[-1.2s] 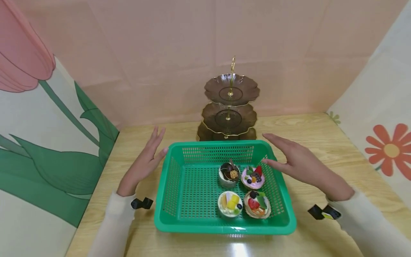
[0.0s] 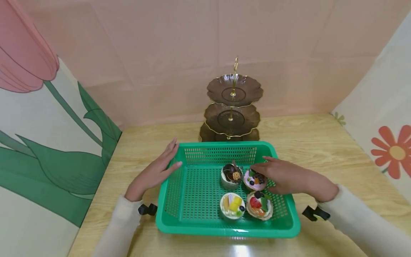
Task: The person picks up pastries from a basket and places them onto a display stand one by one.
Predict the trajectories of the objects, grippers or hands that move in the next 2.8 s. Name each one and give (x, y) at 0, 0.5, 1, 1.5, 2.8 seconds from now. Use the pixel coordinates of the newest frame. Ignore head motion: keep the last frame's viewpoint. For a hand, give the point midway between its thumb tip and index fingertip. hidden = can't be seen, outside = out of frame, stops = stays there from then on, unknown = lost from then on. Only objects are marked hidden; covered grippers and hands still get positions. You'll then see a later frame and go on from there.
pink-frosted cupcake with berries: (255, 180) (255, 181) (254, 180) (258, 167) (243, 95)
right hand: (267, 180) (261, 179) (261, 180) (265, 167) (251, 94)

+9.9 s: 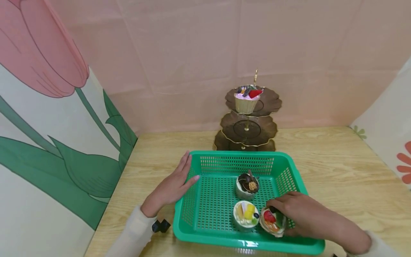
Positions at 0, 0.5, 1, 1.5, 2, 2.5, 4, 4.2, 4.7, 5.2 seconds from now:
cream cupcake with strawberry and green leaf: (273, 221) (272, 221) (270, 219) (269, 218) (270, 213) (272, 209) (283, 169) (286, 162) (291, 148) (294, 136)
right hand: (283, 224) (280, 223) (278, 221) (276, 221) (277, 214) (279, 210) (292, 169) (295, 163) (300, 149) (302, 137)

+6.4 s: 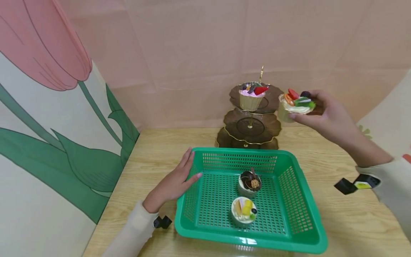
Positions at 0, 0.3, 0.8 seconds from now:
cream cupcake with strawberry and green leaf: (295, 105) (293, 95) (287, 88)
right hand: (305, 108) (302, 97) (295, 88)

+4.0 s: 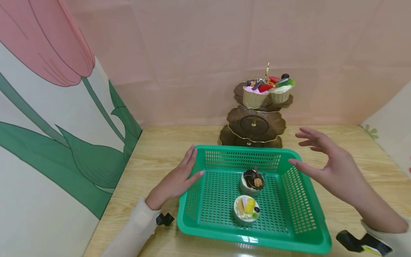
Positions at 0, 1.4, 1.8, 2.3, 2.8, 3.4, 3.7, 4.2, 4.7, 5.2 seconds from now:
dessert cup with yellow mango: (246, 210) (246, 210) (246, 210) (246, 210) (246, 210) (247, 213) (248, 214) (249, 209) (249, 204) (251, 201)
right hand: (302, 146) (262, 205) (260, 211) (259, 213) (257, 214) (255, 213) (257, 215) (257, 209) (257, 206) (260, 202)

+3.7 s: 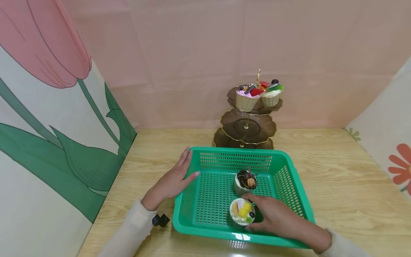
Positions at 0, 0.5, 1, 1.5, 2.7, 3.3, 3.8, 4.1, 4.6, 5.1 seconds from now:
dessert cup with yellow mango: (242, 212) (242, 207) (243, 202) (244, 199) (255, 151) (246, 132) (243, 126) stops
right hand: (250, 213) (250, 207) (251, 204) (253, 200) (265, 150) (256, 131) (252, 127) (252, 127) (252, 128) (261, 129)

